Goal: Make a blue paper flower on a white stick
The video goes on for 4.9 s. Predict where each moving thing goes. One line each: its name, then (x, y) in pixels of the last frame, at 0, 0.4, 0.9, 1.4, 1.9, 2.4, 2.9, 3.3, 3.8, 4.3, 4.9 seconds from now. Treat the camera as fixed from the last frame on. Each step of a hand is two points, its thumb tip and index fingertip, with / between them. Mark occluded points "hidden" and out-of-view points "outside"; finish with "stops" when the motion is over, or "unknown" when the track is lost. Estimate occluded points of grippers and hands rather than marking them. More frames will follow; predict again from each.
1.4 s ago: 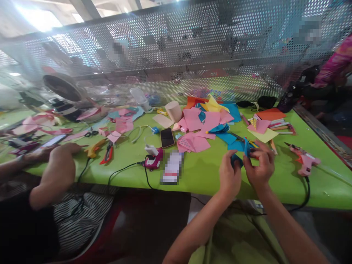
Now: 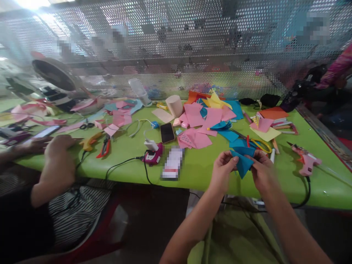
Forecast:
folded blue paper petals: (243, 161) (238, 156) (239, 158) (236, 163) (237, 164) stops
left hand: (240, 157)/(233, 157) (236, 153)/(230, 154) (232, 153)/(229, 155) (230, 153)/(228, 159) (229, 154)/(230, 157) (229, 155)/(229, 158) (229, 156)/(231, 158) (228, 156)/(228, 160) (233, 159)/(228, 161) stops
right hand: (245, 155)/(251, 159) (252, 155)/(252, 155) (247, 160)/(251, 160) (243, 161)/(247, 161) (243, 161)/(247, 161) (243, 161)/(247, 161) (243, 162)/(247, 161) (243, 161)/(246, 161) (243, 162)/(246, 161) (245, 160)/(247, 161) (244, 160)/(244, 157)

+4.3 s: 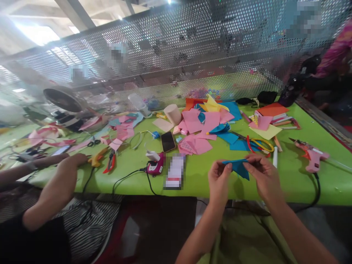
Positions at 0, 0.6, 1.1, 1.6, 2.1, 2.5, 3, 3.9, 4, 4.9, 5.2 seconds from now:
folded blue paper petals: (239, 167) (240, 168) (244, 167) (245, 161) (240, 148) (238, 145) (238, 149) stops
left hand: (231, 162)/(228, 165) (232, 162)/(228, 165) (236, 164)/(233, 158) (236, 156)/(236, 158) (233, 145)/(235, 147) (233, 144)/(233, 145) (233, 147)/(233, 148) (232, 147)/(231, 150) (230, 146)/(230, 150) (229, 145)/(228, 148) (233, 147)/(233, 147)
right hand: (245, 163)/(248, 163) (244, 163)/(244, 159) (246, 160)/(247, 162) (244, 154)/(244, 154) (238, 141)/(238, 142) (236, 140)/(239, 143) stops

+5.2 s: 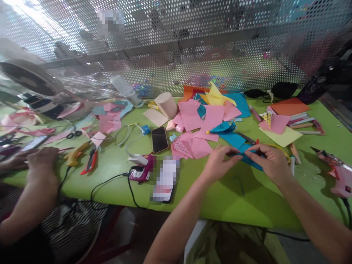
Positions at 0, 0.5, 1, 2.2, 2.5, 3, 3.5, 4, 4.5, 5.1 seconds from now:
folded blue paper petals: (247, 160) (245, 162) (238, 153) (242, 155) (246, 162) (245, 161) (245, 160) (239, 151) (231, 145) (238, 180)
left hand: (240, 156)/(239, 155) (239, 157)/(239, 156) (232, 149)/(232, 151) (240, 155)/(239, 155) (240, 156)/(240, 159) (237, 152)/(235, 156) (238, 150)/(235, 152) (239, 150)/(232, 151) (225, 144)/(217, 144) (236, 180)/(234, 160)
right hand: (245, 152)/(246, 154) (243, 155)/(244, 156) (240, 155)/(243, 156) (244, 152)/(246, 153) (244, 154)/(244, 153) (244, 152)/(246, 155) (245, 151)/(246, 154) (238, 156)/(249, 162) (243, 156)/(243, 148) (306, 188)/(290, 179)

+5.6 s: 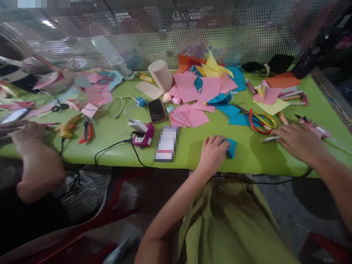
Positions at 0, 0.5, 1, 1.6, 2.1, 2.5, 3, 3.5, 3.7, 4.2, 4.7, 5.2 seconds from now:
white stick: (272, 139) (244, 145) (231, 151) (230, 152) (231, 151) (232, 150) (231, 150) hidden hidden hidden hidden hidden
left hand: (227, 148)/(229, 146) (224, 154)/(230, 150) (221, 153)/(227, 152) (222, 153)/(227, 153) (222, 153)/(230, 151) (225, 153)/(229, 152) (227, 150)/(228, 152) (227, 150)/(227, 151) (225, 151)/(227, 149) stops
right hand: (277, 138)/(272, 135) (250, 147)/(248, 145) (234, 154)/(228, 150) (236, 158)/(230, 157) (234, 156)/(231, 155) (233, 152)/(232, 154) (236, 155)/(230, 152) (234, 152)/(227, 151) (234, 150)/(228, 149) (232, 148)/(228, 149) (233, 148)/(228, 149) (235, 150)/(230, 148)

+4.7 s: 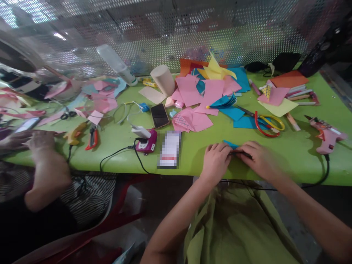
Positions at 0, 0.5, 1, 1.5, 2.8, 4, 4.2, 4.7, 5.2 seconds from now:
left hand: (229, 154)/(231, 153) (230, 153)/(231, 153) (229, 153)/(231, 151) (231, 151)/(231, 150) (225, 149)/(230, 147) (226, 145)/(226, 145) (225, 148)/(229, 142) (226, 144)/(227, 143) (226, 145)/(230, 143)
right hand: (238, 153)/(234, 153) (240, 154)/(235, 152) (240, 152)/(235, 152) (239, 150)/(234, 151) (239, 150)/(237, 148) (239, 146)/(236, 144) (239, 145)/(236, 145) (238, 146)/(237, 145) (238, 143)/(237, 144)

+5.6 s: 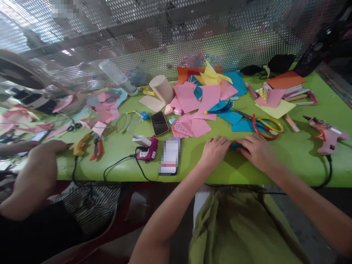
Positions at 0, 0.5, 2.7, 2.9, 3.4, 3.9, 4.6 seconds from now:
folded blue paper petals: (235, 145) (235, 144) (237, 130) (237, 131) (238, 128) stops
white stick: hidden hidden (244, 124) (244, 124) (244, 123) (244, 135) (247, 123)
left hand: (228, 146)/(229, 146) (228, 146)/(228, 145) (243, 136)/(231, 137) (241, 138)/(232, 135) (240, 135)/(233, 135) (239, 129)/(229, 132) (243, 133)/(240, 130)
right hand: (239, 146)/(235, 143) (239, 144)/(238, 145) (244, 122)/(244, 123) (244, 121)/(243, 123) (249, 116)/(248, 118) (248, 120)/(247, 118) (241, 126)/(242, 127)

